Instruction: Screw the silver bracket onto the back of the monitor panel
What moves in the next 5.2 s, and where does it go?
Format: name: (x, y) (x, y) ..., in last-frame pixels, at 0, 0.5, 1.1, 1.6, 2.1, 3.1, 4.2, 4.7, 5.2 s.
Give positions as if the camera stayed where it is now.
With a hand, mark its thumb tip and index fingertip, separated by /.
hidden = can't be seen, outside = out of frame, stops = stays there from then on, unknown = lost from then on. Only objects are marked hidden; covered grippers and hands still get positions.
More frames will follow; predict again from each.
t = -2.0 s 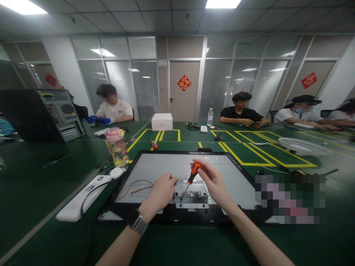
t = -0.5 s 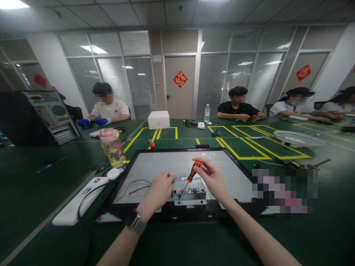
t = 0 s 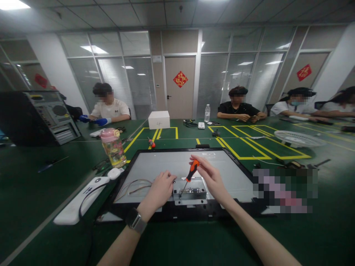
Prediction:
right hand: (196, 167)/(191, 158) (196, 167)/(190, 157) (196, 167)/(189, 158) (195, 168)/(190, 165) (194, 172)/(189, 167) (195, 169)/(189, 165) (194, 171)/(188, 164) (194, 169)/(189, 162) (192, 172)/(192, 169)

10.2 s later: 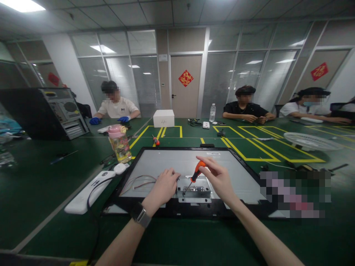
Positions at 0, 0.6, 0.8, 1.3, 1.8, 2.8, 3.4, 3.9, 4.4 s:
right hand: (201, 166)/(195, 158) (201, 165)/(196, 159) (201, 166)/(196, 158) (201, 166)/(195, 159) (199, 167)/(195, 160) (202, 166)/(196, 165) (202, 166)/(195, 163) (201, 166)/(194, 161) (199, 168)/(193, 160)

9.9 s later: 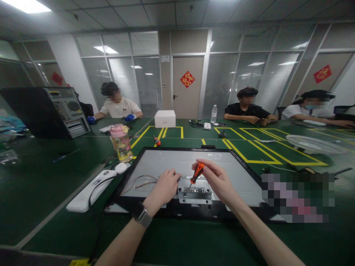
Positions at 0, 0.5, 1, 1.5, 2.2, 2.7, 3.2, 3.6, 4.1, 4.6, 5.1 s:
right hand: (202, 167)/(196, 162) (202, 167)/(196, 159) (201, 168)/(196, 159) (203, 166)/(195, 160) (201, 167)/(195, 159) (202, 167)/(196, 159) (199, 169)/(195, 163) (201, 168)/(194, 160) (201, 169)/(194, 164) (201, 170)/(196, 170) (202, 167)/(194, 164)

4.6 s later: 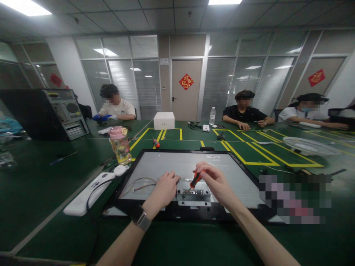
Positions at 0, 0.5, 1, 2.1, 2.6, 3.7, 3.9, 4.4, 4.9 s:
right hand: (200, 172)/(195, 172) (201, 169)/(194, 166) (202, 169)/(195, 165) (200, 170)/(194, 165) (199, 171)/(195, 165) (200, 170)/(195, 161) (199, 171)/(195, 165) (199, 171)/(195, 163) (200, 170)/(195, 159)

